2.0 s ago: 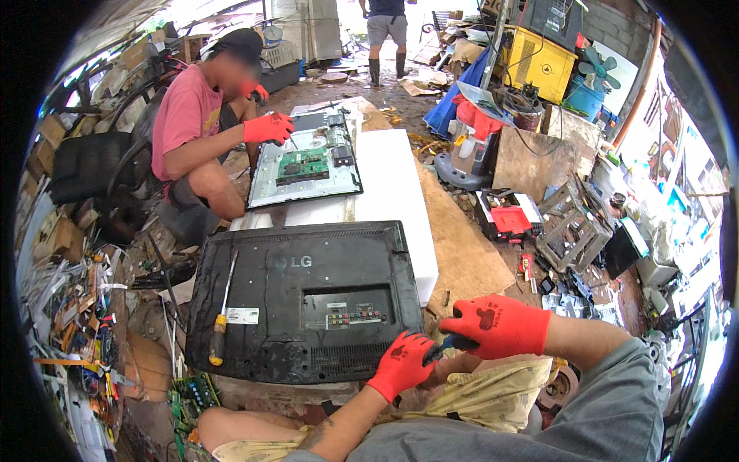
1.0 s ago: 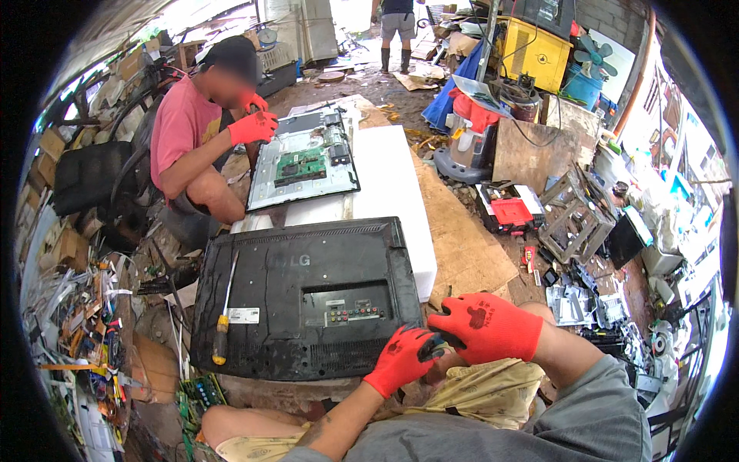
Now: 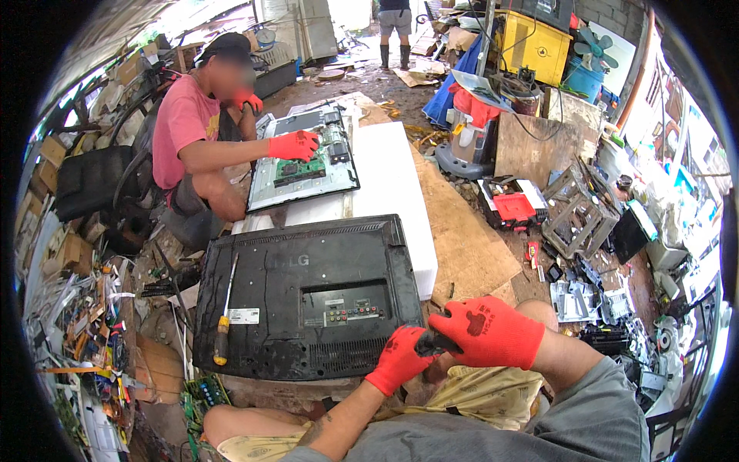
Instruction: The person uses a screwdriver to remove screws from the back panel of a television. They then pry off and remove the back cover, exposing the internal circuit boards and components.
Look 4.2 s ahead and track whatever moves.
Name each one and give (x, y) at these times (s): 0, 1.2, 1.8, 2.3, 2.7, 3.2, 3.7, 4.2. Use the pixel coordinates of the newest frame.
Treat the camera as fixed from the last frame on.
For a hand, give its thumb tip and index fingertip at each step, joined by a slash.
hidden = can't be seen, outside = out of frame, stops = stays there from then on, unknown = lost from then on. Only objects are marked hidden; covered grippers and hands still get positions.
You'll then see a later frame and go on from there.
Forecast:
blue-handled screwdriver: (436, 341) (441, 335) (445, 329) (439, 334) (438, 334) (451, 328) (456, 323) (495, 345)
left hand: (436, 352)/(431, 338) (439, 354)/(430, 343) (433, 354)/(428, 339) (425, 359)/(427, 338) (424, 368)/(423, 341) stops
right hand: (452, 352)/(446, 328) (459, 345)/(437, 319) (450, 349)/(438, 310) (440, 357)/(430, 328) (438, 355)/(430, 340) (443, 351)/(439, 335) (445, 349)/(441, 329) (464, 359)/(458, 342)

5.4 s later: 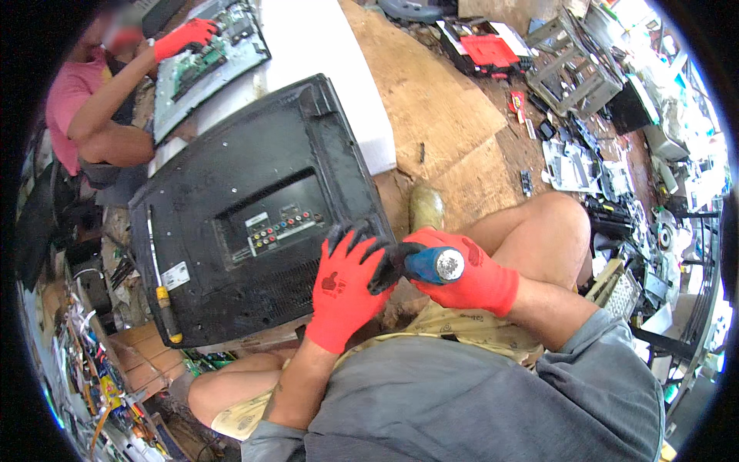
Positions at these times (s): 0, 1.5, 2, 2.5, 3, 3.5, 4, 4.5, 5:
blue-handled screwdriver: (425, 266) (444, 221) (468, 214) (489, 191) (485, 189) (491, 190) (484, 188) (484, 184) (471, 186)
left hand: (387, 284)/(386, 248) (394, 275)/(384, 243) (391, 270)/(386, 248) (192, 294)/(177, 281) (200, 288)/(187, 279) (189, 293)/(177, 283) (195, 289)/(185, 280) (257, 344)/(241, 330) (282, 334)/(272, 322)
right hand: (416, 282)/(400, 254) (417, 264)/(409, 237) (430, 257)/(422, 227) (443, 238)/(440, 200) (437, 236)/(434, 202) (442, 235)/(440, 198) (438, 237)/(432, 202) (438, 232)/(431, 196) (425, 236)/(417, 202)

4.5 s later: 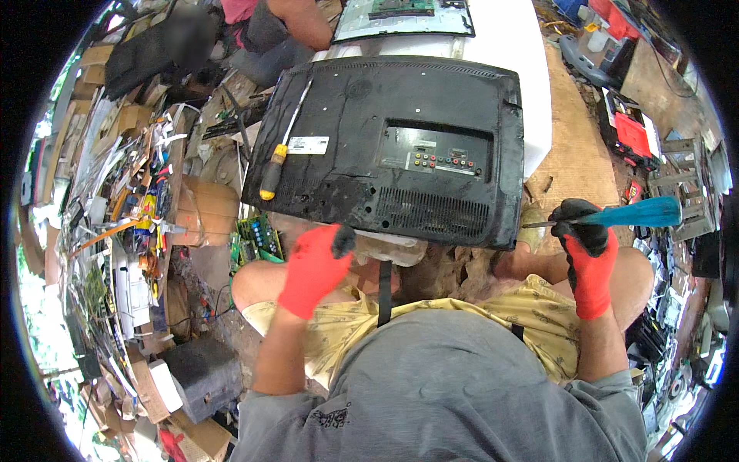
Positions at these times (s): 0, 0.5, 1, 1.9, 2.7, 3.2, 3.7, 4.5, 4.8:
blue-handled screwdriver: (607, 217) (602, 212) (603, 214) (439, 317) (429, 290) (427, 293) (432, 290) (430, 293) (445, 288)
left hand: (347, 246)/(339, 226) (365, 254)/(364, 239) (363, 255)/(359, 238) (369, 254)/(361, 234) (372, 254)/(363, 233) (371, 254)/(362, 234) (369, 252)/(363, 231) (365, 255)/(368, 242) (365, 255)/(366, 239)
right hand: (561, 234)/(569, 206) (553, 231)/(561, 203) (554, 232)/(564, 203) (420, 296)/(405, 280) (410, 276)/(398, 259) (411, 276)/(399, 257) (407, 275)/(399, 259) (404, 281)/(396, 266) (410, 284)/(402, 266)

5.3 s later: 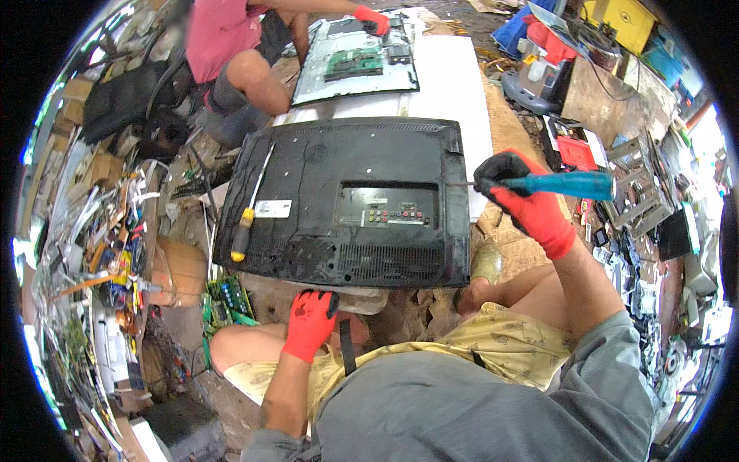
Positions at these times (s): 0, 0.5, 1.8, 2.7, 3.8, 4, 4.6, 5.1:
blue-handled screwdriver: (537, 184) (628, 157) (621, 164) (519, 149) (478, 128) (468, 103) (457, 108) (423, 107)
yellow and black screwdriver: (249, 211) (249, 211) (249, 211) (258, 210) (470, 116) stops
left hand: (332, 309)/(331, 298) (400, 198)/(398, 171) (465, 128)/(473, 116) (253, 238)/(233, 229) (465, 250)/(456, 214) (402, 284)/(397, 272) (319, 307)/(326, 303) (336, 281)/(316, 283)
right hand: (487, 192)/(486, 176) (588, 143)/(585, 137) (577, 149)/(579, 135) (514, 171)/(501, 160) (482, 154)/(479, 144) (481, 117)/(479, 104) (467, 119)/(464, 105) (431, 120)/(437, 119)

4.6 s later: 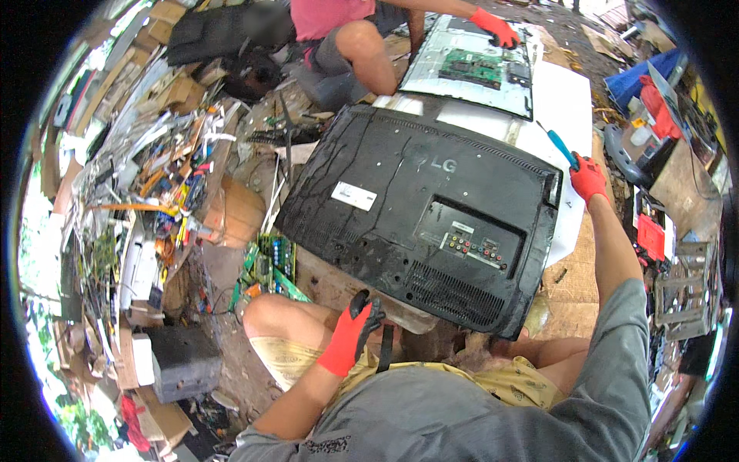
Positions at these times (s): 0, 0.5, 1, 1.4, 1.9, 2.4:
blue-handled screwdriver: (566, 152) (535, 138) (532, 149) (530, 171) (539, 191) (564, 213)
black LG television: (425, 217) (426, 210) (414, 208) (411, 217) (412, 223) (445, 239)
left hand: (370, 305)/(378, 302) (396, 284)/(374, 277) (363, 260)/(342, 253) (327, 248)/(327, 235) (311, 239)/(311, 230) (445, 265)/(450, 241)
right hand: (572, 168)/(573, 152) (539, 155)/(544, 156) (539, 171)/(545, 170) (533, 189)/(539, 189) (544, 211)/(547, 205) (558, 250)/(548, 229)

